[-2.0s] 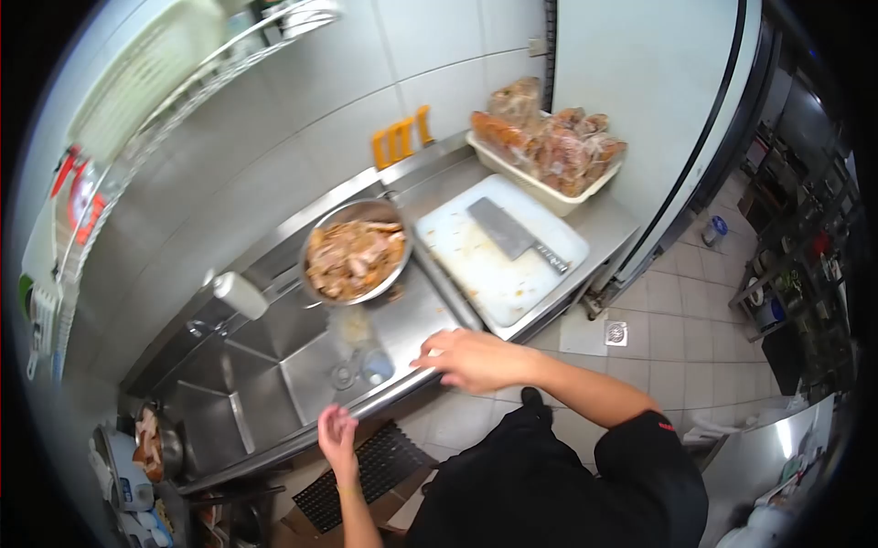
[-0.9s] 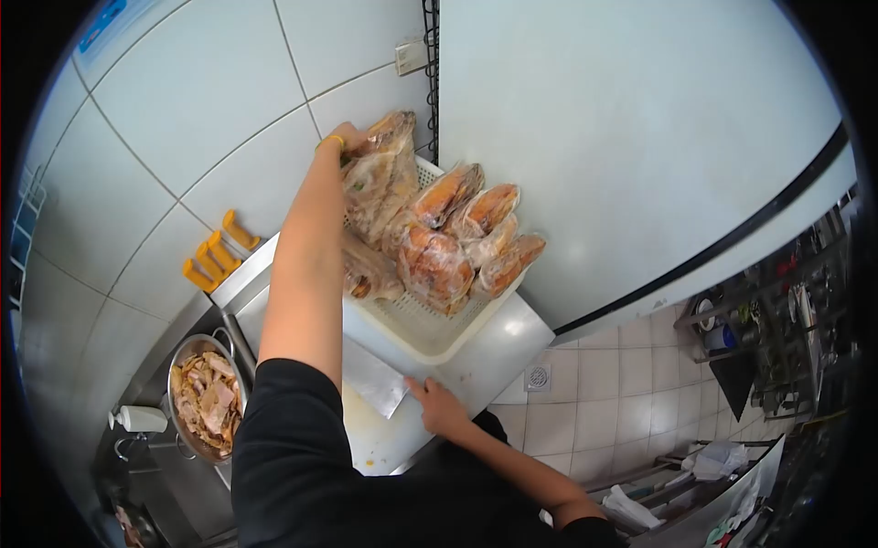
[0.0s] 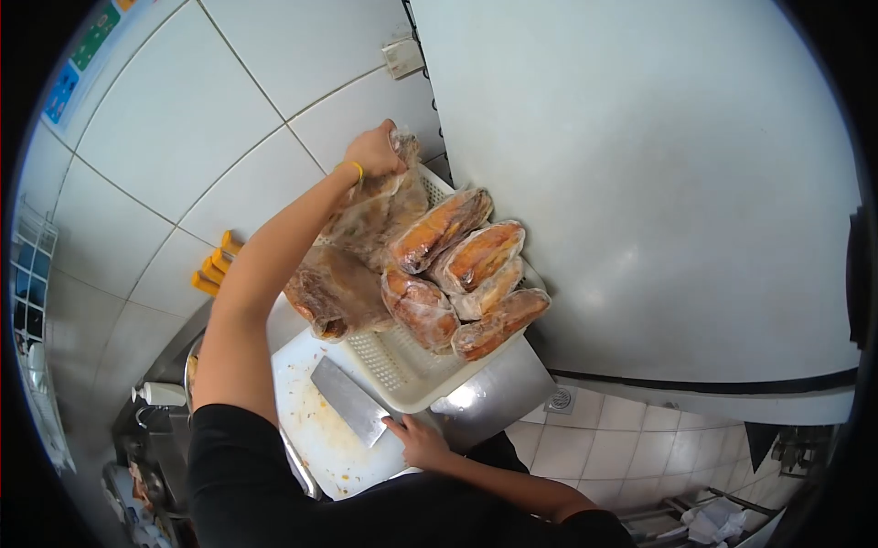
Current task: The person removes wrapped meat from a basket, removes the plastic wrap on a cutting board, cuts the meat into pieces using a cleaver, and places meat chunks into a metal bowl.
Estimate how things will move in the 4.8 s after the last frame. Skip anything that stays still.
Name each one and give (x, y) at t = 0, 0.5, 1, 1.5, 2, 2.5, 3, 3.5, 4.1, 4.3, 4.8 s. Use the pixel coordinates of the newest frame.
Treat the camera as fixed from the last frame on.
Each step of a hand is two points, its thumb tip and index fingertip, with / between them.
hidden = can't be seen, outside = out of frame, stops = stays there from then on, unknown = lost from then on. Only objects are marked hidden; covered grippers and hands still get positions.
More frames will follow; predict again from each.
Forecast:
steel cleaver: (355, 406) (356, 406) (356, 407) (356, 411) (362, 409) (362, 409) (362, 409) (362, 409) (421, 409) (430, 398) (460, 450)
large slab of roast pork: (379, 208) (366, 206) (372, 207) (360, 209) (368, 201) (377, 197) (307, 180) (316, 329) (337, 429) (328, 435) (339, 425)
clear plastic wrap: (379, 208) (365, 206) (371, 207) (360, 209) (369, 201) (381, 196) (320, 174) (318, 319) (333, 428) (325, 433) (340, 415)
left hand: (399, 170)/(390, 134) (360, 182)/(364, 149) (379, 215)/(381, 192) (356, 204)/(368, 175) (315, 242)/(310, 207) (320, 210)/(317, 193) (240, 186)/(243, 163) unknown
right hand: (407, 443)/(386, 418) (406, 444)/(384, 420) (407, 442)/(387, 422) (409, 448)/(388, 426) (384, 178)/(373, 128) (387, 170)/(376, 136) (290, 165)/(273, 121) unknown

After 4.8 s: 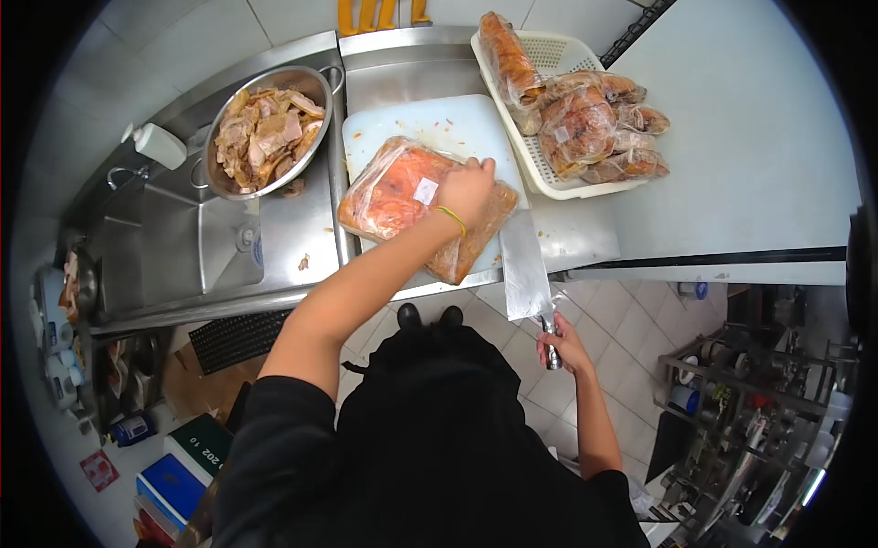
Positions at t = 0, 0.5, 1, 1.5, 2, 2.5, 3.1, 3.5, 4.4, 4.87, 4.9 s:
steel cleaver: (528, 278) (511, 273) (541, 301) (514, 370) (535, 344) (572, 328) (556, 327) (533, 344) (492, 341) (538, 307) (540, 307)
large slab of roast pork: (423, 205) (428, 205) (428, 205) (428, 205) (428, 205) (445, 196) (449, 197) (423, 172) (413, 171) (422, 193) (424, 191)
clear plastic wrap: (428, 196) (344, 245) (384, 269) (389, 262) (376, 283) (383, 184) (430, 173) (398, 133) (388, 262) (414, 103) (407, 101)
left hand: (473, 190)/(481, 166) (323, 302)/(325, 304) (355, 308)/(355, 304) (383, 289)/(370, 275) (358, 299)/(361, 290) (322, 165)/(347, 142) (473, 108)/(417, 87) (429, 161)/(409, 154) (373, 238)/(385, 243) (417, 70)/(424, 76) (418, 85)/(420, 87)
right hand: (540, 337)/(541, 324) (530, 304)/(525, 315) (544, 338)/(542, 340) (498, 405)/(498, 406) (533, 382)/(532, 383) (579, 370)/(575, 364) (569, 370)/(567, 368) (539, 385)/(538, 382) (481, 377)/(484, 376) (537, 353)/(536, 350) (538, 354)/(537, 351)

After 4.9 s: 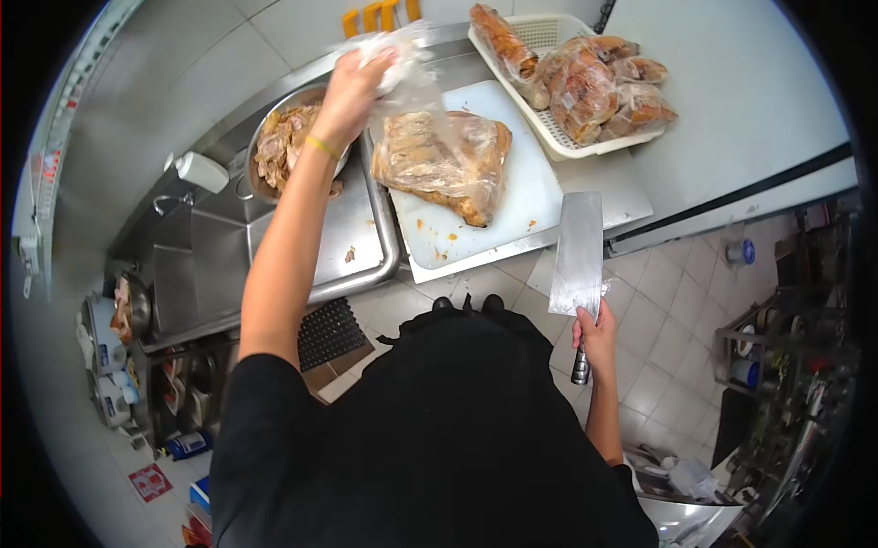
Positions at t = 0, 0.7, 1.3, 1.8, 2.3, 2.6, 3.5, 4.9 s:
steel cleaver: (578, 267) (583, 291) (586, 293) (573, 288) (570, 270) (548, 228) (420, 262) (558, 236)
clear plastic wrap: (406, 79) (503, 190) (501, 171) (494, 150) (288, 82) (160, 221) (291, 203) hidden
left hand: (411, 64)/(415, 68) (481, 212)/(515, 199) (469, 197)/(507, 176) (490, 179)/(500, 175) (215, 79)/(221, 67) (101, 254)/(100, 236) (305, 205)/(308, 201) (471, 224)/(495, 203)
right hand: (578, 308)/(577, 306) (583, 329)/(582, 326) (585, 330)/(584, 327) (572, 328)/(572, 325) (575, 311)/(574, 306) (558, 272)/(559, 262) (391, 313)/(409, 314) (569, 281)/(574, 285)

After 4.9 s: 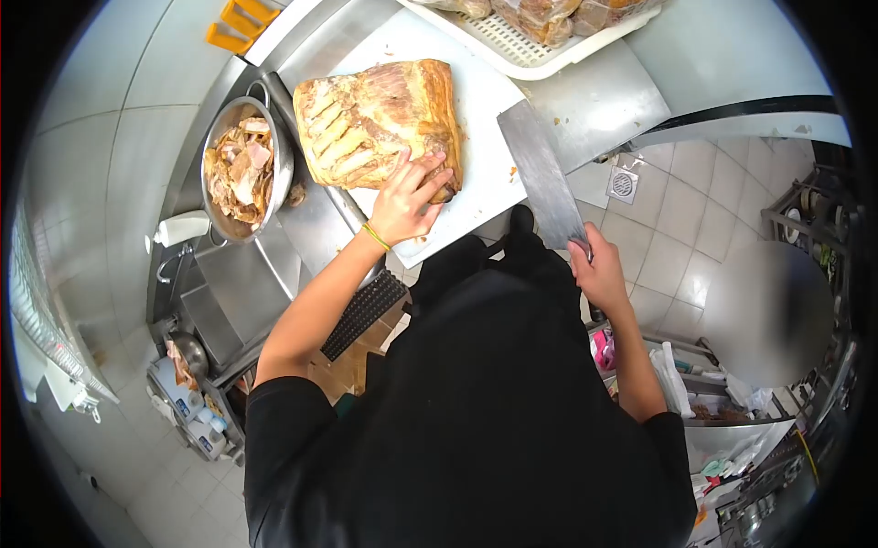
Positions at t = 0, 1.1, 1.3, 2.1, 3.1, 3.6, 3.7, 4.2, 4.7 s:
steel cleaver: (546, 186) (420, 117) (422, 116) (426, 112) (421, 129) (480, 258) (492, 258) (513, 230) (523, 192)
large slab of roast pork: (380, 126) (370, 136) (370, 136) (370, 136) (370, 136) (370, 136) (370, 136) (376, 138) (367, 165)
left hand: (433, 205)/(451, 174) (397, 194)/(385, 188) (365, 208)/(352, 199) (395, 194)/(393, 181) (304, 221)/(302, 209) (238, 265)/(243, 231) (264, 180)/(270, 139) (352, 108)/(342, 112) (334, 171)/(344, 172)
right hand: (571, 244)/(578, 246) (477, 134)/(474, 120) (479, 136)/(478, 126) (480, 131)/(475, 115) (437, 180)/(449, 179) (480, 314)/(496, 301) (500, 318)/(515, 301) (544, 274)/(550, 261) (569, 229)/(569, 213)

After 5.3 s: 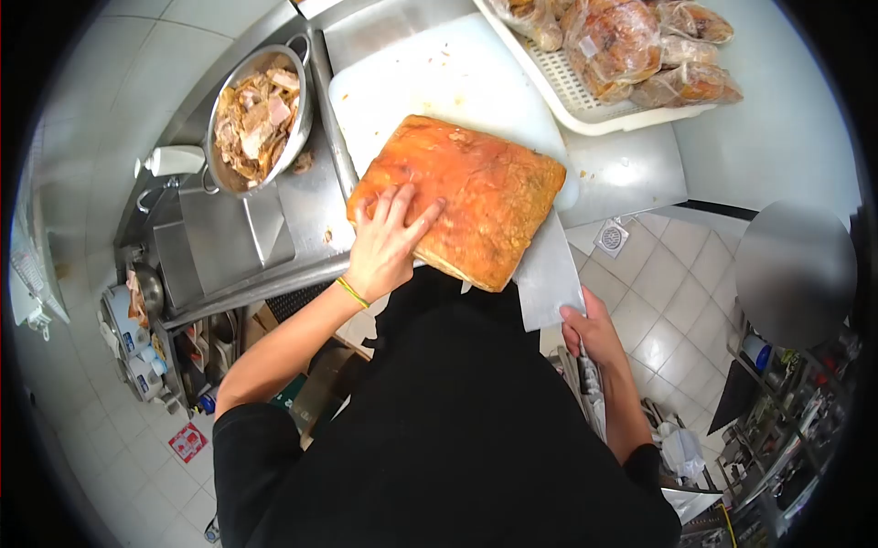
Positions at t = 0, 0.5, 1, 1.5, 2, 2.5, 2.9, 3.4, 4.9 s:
steel cleaver: (551, 284) (533, 138) (478, 16) (489, 96) (499, 113) (475, 71) (556, 266) (473, 117) (421, 65)
large slab of roast pork: (460, 199) (423, 140) (414, 149) (410, 147) (412, 150) (420, 153) (410, 152) (412, 162) (419, 156)
left hand: (401, 241)/(437, 198) (417, 164)/(399, 116) (424, 98)/(408, 96) (425, 95)/(410, 95) (427, 94)/(413, 94) (428, 100)/(413, 94) (378, 92)/(381, 93) (344, 166)/(354, 177) (414, 104)/(400, 83)
right hand: (562, 312)/(556, 293) (555, 194)/(564, 182) (492, 58)/(502, 46) (515, 115)/(518, 100) (523, 154)/(529, 134) (504, 116)/(508, 95) (571, 313)/(585, 292) (512, 168)/(519, 148) (462, 108)/(465, 91)

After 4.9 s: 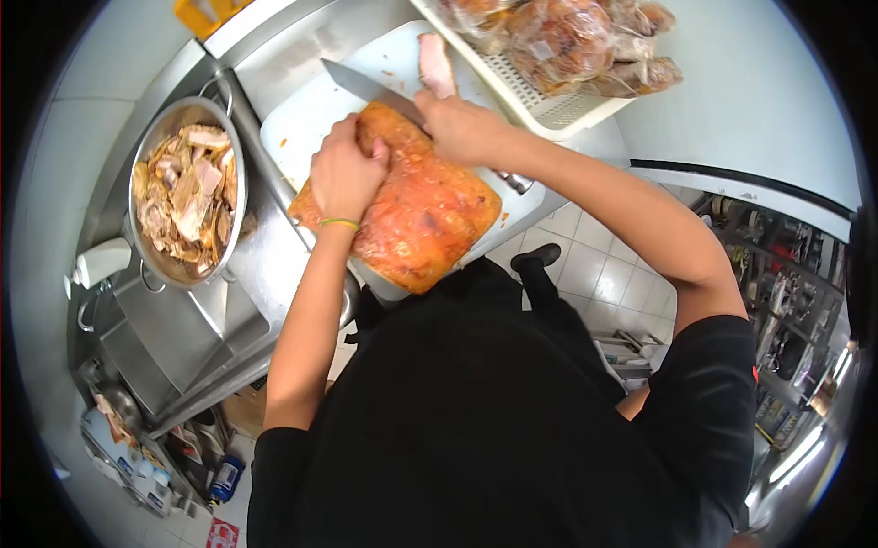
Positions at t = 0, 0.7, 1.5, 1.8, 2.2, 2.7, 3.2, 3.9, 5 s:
steel cleaver: (384, 96) (414, 113) (394, 93) (501, 168) (485, 178) (468, 166) (491, 189) (570, 248) (439, 136)
large slab of roast pork: (402, 199) (413, 198) (412, 203) (407, 201) (403, 205) (397, 208) (408, 196) (408, 207) (382, 213)
left hand: (380, 140)/(355, 119) (377, 140)/(356, 117) (376, 140)/(357, 119) (373, 142)/(353, 125) (369, 141)/(355, 124) (368, 141)/(354, 123) (376, 139)/(360, 116) (369, 135)/(393, 118) (368, 159)/(340, 152)
right hand: (440, 139)/(437, 119) (469, 165)/(461, 147) (442, 124)/(429, 103) (546, 187)/(530, 158) (531, 209)/(526, 187) (517, 204)/(514, 184) (535, 233)/(522, 202) (596, 294)/(599, 281) (474, 150)/(474, 132)

